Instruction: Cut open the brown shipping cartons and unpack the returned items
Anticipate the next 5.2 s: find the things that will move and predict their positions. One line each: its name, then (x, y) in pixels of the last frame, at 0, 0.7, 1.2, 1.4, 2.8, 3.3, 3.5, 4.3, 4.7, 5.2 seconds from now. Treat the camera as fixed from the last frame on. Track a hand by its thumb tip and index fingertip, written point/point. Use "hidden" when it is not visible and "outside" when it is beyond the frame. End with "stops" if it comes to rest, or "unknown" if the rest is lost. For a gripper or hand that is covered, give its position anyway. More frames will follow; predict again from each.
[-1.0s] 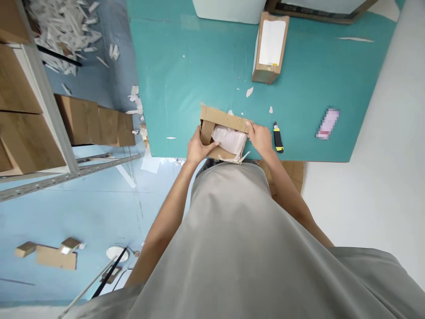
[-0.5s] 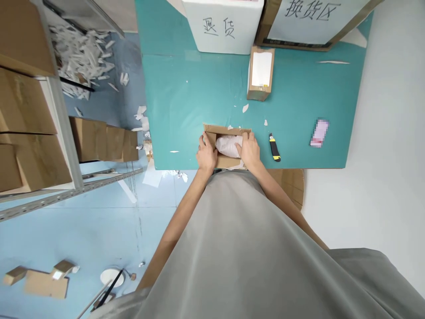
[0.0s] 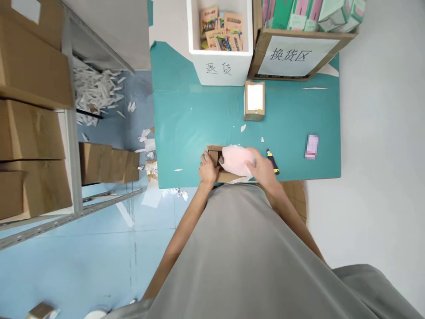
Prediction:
long brown shipping carton: (220, 163) (221, 161) (213, 161) (214, 157) (191, 154) (190, 153) (190, 153) (211, 138) (211, 133) (209, 146)
white wrapping sheet: (237, 159) (259, 154) (235, 160) (238, 155) (242, 172) stops
left hand: (216, 166)/(205, 149) (199, 160)/(195, 153) (196, 163)/(196, 159) (198, 166)/(200, 164) (173, 165)/(174, 159) (175, 164)/(176, 159) (173, 162)/(177, 161) (197, 154)/(196, 155) (206, 143)/(208, 148) (204, 154)/(203, 157)
right hand: (247, 162)/(247, 150) (281, 157)/(279, 154) (229, 171)/(219, 172) (214, 168)/(206, 169) (244, 150)/(254, 150) unknown

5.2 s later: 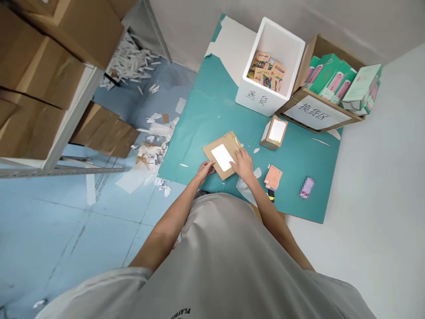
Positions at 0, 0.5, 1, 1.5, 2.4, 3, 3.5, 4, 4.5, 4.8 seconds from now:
long brown shipping carton: (224, 155) (223, 158) (223, 162) (216, 157) (224, 155) (236, 157) (255, 157) (254, 158) (270, 147) (261, 154)
left hand: (216, 161)/(213, 163) (220, 162)/(219, 163) (215, 170)/(212, 171) (215, 161)/(217, 160) (228, 178)/(232, 172) (238, 181)/(243, 178) (240, 178)/(237, 178) unknown
right hand: (232, 162)/(236, 152) (225, 166)/(232, 154) (228, 171)/(236, 158) unknown

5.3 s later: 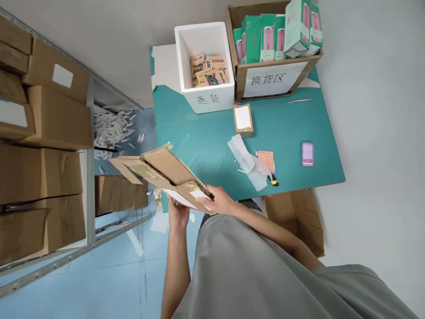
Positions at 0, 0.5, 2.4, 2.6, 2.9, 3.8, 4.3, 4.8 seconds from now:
long brown shipping carton: (167, 177) (244, 192) hidden hidden hidden hidden hidden hidden
white wrapping sheet: (248, 163) (248, 163) (248, 163) (248, 163) (246, 185) (190, 193) (118, 189) (137, 178)
left hand: (170, 189)/(181, 191) (219, 193)/(218, 186) (255, 234)/(247, 234) (249, 208)/(247, 207) (231, 187)/(234, 178) (200, 188)/(199, 182) (143, 192)/(139, 184) (185, 172)/(181, 168)
right hand: (197, 196)/(200, 195) (255, 214)/(256, 208) (258, 261)/(258, 259) (261, 234)/(262, 233) (254, 187)/(263, 179) (206, 192)/(201, 186) (195, 187)/(193, 182) (261, 161)/(273, 160)

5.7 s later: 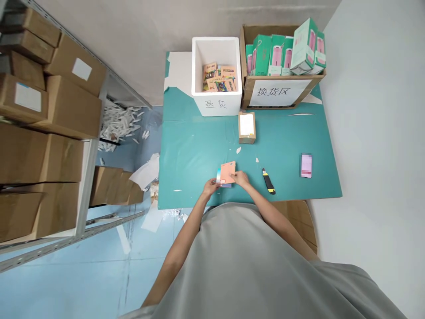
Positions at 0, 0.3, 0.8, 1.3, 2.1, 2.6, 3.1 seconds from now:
orange printed packet: (228, 173) (225, 165) (224, 164) (233, 162) (229, 167) (229, 169) (239, 170)
left hand: (223, 181)/(220, 179) (212, 167)/(218, 174) (221, 169)/(219, 168) (230, 171)/(228, 173) (231, 175)/(229, 173) (223, 174)/(221, 173) (240, 185)/(238, 177)
right hand: (227, 173)/(230, 178) (231, 172)/(229, 173) (234, 166)/(231, 162) (236, 162)/(234, 165) (233, 168)/(236, 163) (238, 168)/(237, 165) (236, 168)/(231, 167)

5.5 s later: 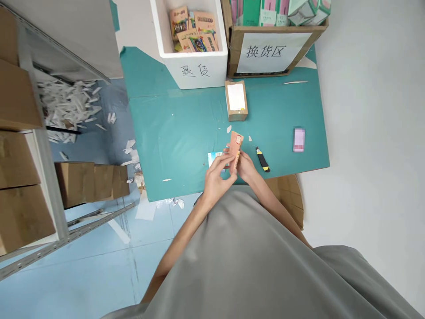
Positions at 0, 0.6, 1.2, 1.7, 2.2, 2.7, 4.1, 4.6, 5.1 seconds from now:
orange printed packet: (235, 151) (209, 154) (187, 26) (187, 26) hidden hidden hidden hidden hidden
blue printed packet: (214, 159) (214, 159) (214, 159) (212, 164) (205, 135) (162, 73) (177, 112) (138, 125) (209, 152)
left hand: (234, 169)/(236, 157) (209, 151)/(207, 143) (163, 57)/(153, 44) unknown
right hand: (225, 149)/(223, 141) (210, 157)/(210, 149) (208, 59)/(216, 51) (216, 159)/(219, 158) (208, 141)/(210, 138) (193, 93)/(194, 89) (134, 134)/(134, 130) (124, 174)/(129, 158) (207, 165)/(206, 158)

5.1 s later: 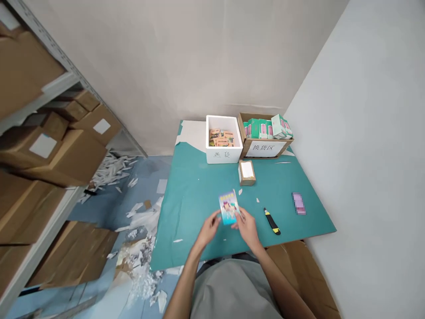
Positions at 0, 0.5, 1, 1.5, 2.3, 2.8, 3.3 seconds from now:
small brown carton with white label: (246, 172) (246, 172) (248, 169) (233, 202) (242, 222) stops
blue printed packet: (229, 207) (216, 144) (222, 134) (222, 134) hidden hidden hidden
black and yellow utility knife: (272, 222) (272, 222) (272, 222) (272, 222) (266, 212) (239, 224) (262, 211)
left hand: (227, 213)/(225, 208) (222, 155)/(214, 148) (231, 205)/(227, 203) (222, 209)/(213, 209) (231, 232)/(229, 218) (233, 234)/(231, 218) (234, 231)/(223, 218)
right hand: (235, 213)/(230, 210) (231, 151)/(231, 147) (241, 182)/(253, 175) (241, 214)/(237, 195) (263, 210)/(262, 211) (240, 227)/(238, 226) (256, 205)/(255, 208)

